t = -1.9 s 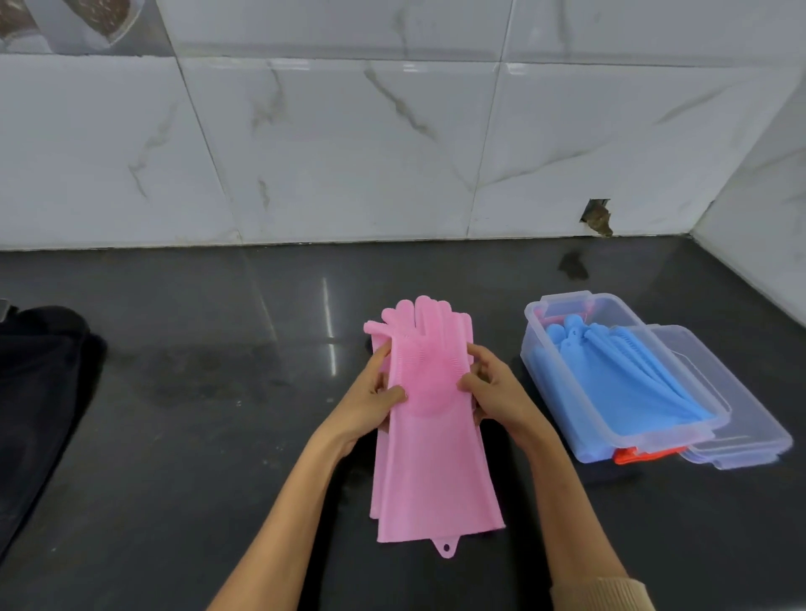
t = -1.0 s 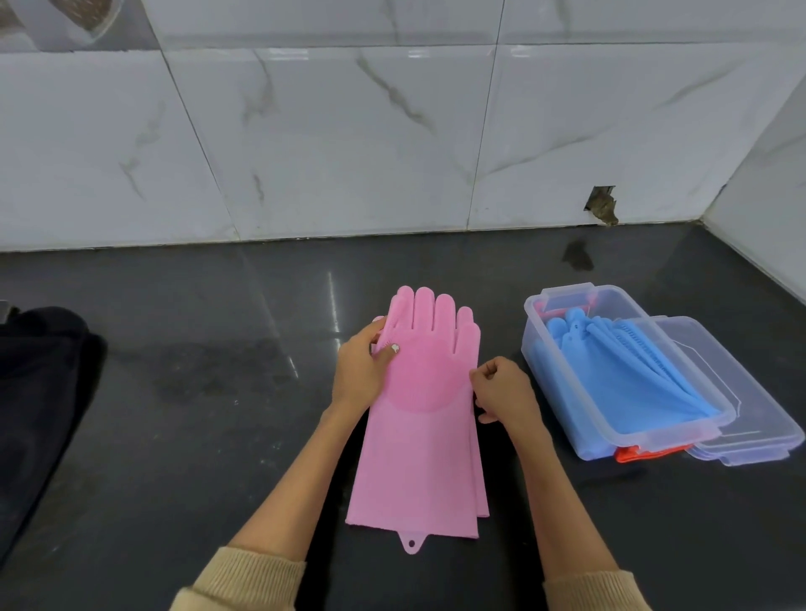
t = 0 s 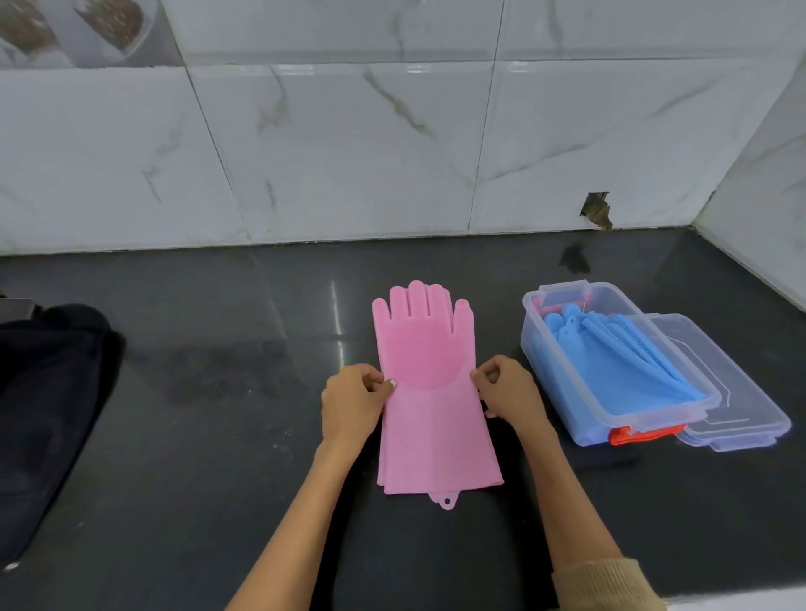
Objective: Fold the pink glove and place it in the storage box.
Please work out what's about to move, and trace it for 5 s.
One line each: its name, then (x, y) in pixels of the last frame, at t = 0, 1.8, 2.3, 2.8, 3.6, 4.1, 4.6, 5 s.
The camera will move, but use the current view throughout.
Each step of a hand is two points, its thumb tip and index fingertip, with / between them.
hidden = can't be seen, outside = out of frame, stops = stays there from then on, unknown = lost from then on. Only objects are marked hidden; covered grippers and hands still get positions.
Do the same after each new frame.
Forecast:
pair of pink rubber gloves: (431, 391) (411, 407) (410, 406) (411, 406) (402, 339) (403, 338) (403, 340) (374, 374)
left hand: (392, 380)/(386, 383) (371, 387)/(349, 404) (416, 319)/(409, 332) (427, 316)/(416, 329) (356, 358)/(356, 371) (350, 347)/(356, 365) (374, 329)/(358, 342) (345, 369)/(327, 371)
right hand: (474, 371)/(477, 376) (450, 400)/(456, 403) (459, 422)/(441, 409) (461, 409)/(442, 400) (445, 333)/(449, 364) (433, 330)/(449, 360) (434, 325)/(443, 344) (409, 351)/(414, 353)

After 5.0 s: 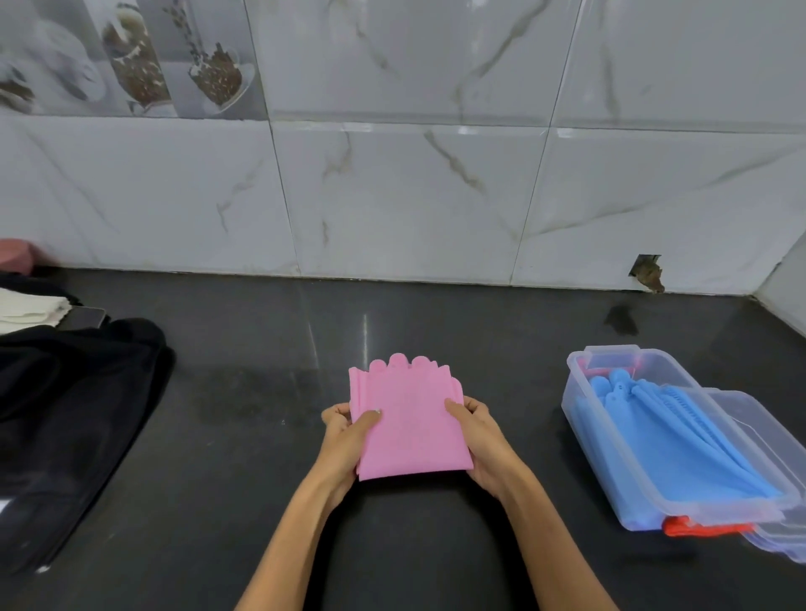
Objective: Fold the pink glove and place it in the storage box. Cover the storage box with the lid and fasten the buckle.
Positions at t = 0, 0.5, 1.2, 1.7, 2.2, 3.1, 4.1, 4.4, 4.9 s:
pair of pink rubber gloves: (407, 418) (428, 411) (661, 404) (626, 380) (603, 390) (412, 416) (342, 399) stops
clear storage box with red buckles: (671, 441) (671, 441) (671, 441) (671, 441) (671, 441) (417, 431) (346, 403) stops
clear plastic lid: (771, 461) (771, 461) (771, 461) (771, 461) (771, 461) (771, 461) (771, 461) (771, 461) (751, 457)
left hand: (378, 410)/(360, 409) (397, 391)/(379, 375) (655, 410)/(595, 329) (671, 425)/(642, 347) (629, 456)/(625, 389) (372, 396)/(386, 353) (457, 353)/(456, 305) (659, 422)/(643, 369) (735, 463)/(672, 414)
right hand: (445, 399)/(449, 401) (479, 380)/(482, 376) (736, 388)/(723, 385) (631, 400)/(631, 352) (614, 432)/(610, 373) (442, 380)/(430, 351) (489, 367)/(487, 341) (716, 423)/(715, 399) outside

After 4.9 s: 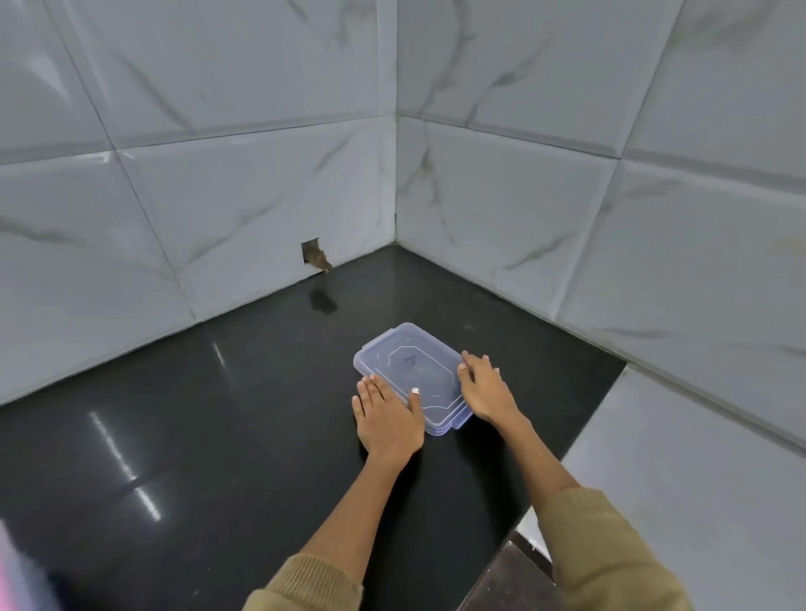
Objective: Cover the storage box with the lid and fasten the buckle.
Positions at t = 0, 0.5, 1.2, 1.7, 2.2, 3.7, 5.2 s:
pair of pink rubber gloves: (6, 582) (6, 582) (6, 582) (6, 582) (6, 582) outside outside
clear storage box with red buckles: (23, 583) (23, 583) (23, 583) (23, 583) (23, 583) (139, 576) (138, 533)
clear plastic lid: (417, 375) (333, 397) outside outside outside (99, 571) (113, 510)
left hand: (410, 387)/(366, 374) (293, 409)/(269, 382) outside outside outside (16, 539)/(79, 478) (23, 607)/outside
right hand: (464, 364)/(463, 358) (381, 386)/(372, 379) (28, 567)/(51, 501) outside/(45, 544) (70, 574)/(86, 513) outside/(115, 606) outside/(97, 491)

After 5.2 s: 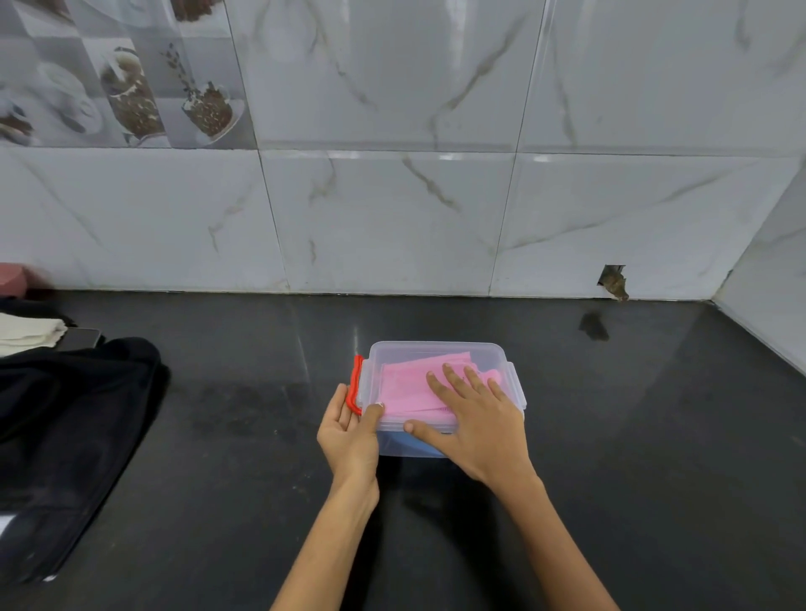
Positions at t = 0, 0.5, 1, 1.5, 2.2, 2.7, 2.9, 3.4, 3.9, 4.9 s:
pair of pink rubber gloves: (424, 385) (424, 385) (424, 385) (424, 385) (424, 385) (424, 385) (424, 385) (424, 385) (424, 385) (390, 433)
clear storage box with red buckles: (436, 409) (436, 408) (438, 409) (440, 406) (443, 406) (441, 406) (441, 406) (440, 406) (440, 406) (405, 423)
clear plastic lid: (441, 384) (442, 383) (444, 383) (441, 384) (441, 384) (440, 384) (440, 384) (439, 384) (438, 385) (403, 411)
left hand: (382, 405)/(344, 388) (376, 403)/(352, 378) (429, 361)/(413, 323) (433, 376)/(414, 344) (432, 376)/(415, 343) (431, 376)/(414, 344) (432, 376)/(415, 343) (430, 376)/(414, 344) (427, 375)/(415, 344) (340, 380)/(341, 377)
right hand: (410, 422)/(428, 368) (410, 420)/(429, 368) (414, 420)/(432, 368) (496, 392)/(540, 376) (492, 394)/(526, 385) (502, 389)/(529, 375) (505, 389)/(525, 372) (471, 369)/(482, 331) (447, 380)/(452, 348) (437, 390)/(440, 383)

